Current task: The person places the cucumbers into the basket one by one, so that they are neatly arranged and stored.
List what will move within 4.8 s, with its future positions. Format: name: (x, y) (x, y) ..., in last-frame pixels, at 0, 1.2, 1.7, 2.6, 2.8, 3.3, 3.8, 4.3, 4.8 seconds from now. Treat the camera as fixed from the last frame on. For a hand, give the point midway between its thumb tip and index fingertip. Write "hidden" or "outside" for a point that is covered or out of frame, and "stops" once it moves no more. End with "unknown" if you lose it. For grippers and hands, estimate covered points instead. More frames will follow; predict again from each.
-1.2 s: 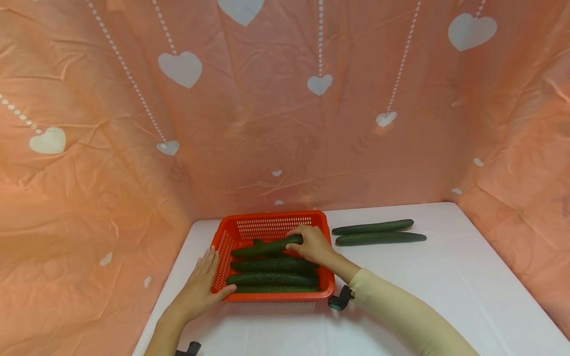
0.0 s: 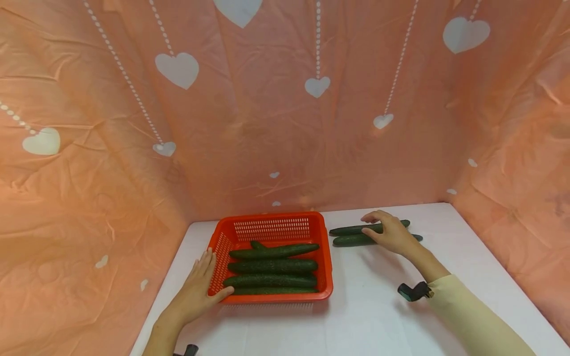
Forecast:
dark green cucumber: (375, 239) (377, 240) (377, 240) (376, 242) (377, 241) (379, 230) (370, 218) (336, 217) (304, 223)
right hand: (360, 226) (391, 238) (392, 242) (394, 245) (394, 243) (397, 234) (388, 223) (355, 220) (321, 224)

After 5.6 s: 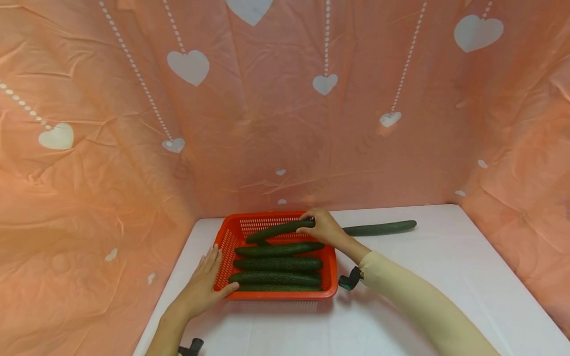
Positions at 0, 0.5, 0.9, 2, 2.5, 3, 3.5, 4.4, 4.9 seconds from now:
dark green cucumber: (377, 229) (377, 229) (377, 229) (377, 229) (377, 229) (375, 229) (375, 231) (377, 220) (364, 218)
right hand: (294, 227) (289, 228) (289, 230) (360, 215) (381, 220) (390, 229) (389, 234) (393, 227) (381, 224)

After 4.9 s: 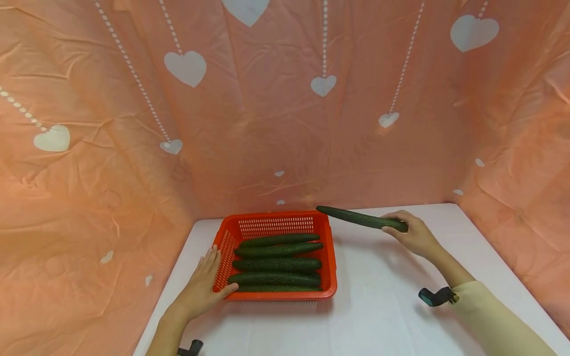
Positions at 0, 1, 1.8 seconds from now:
dark green cucumber: (362, 220) (306, 251) (274, 275)
right hand: (379, 225) (324, 253) (292, 271)

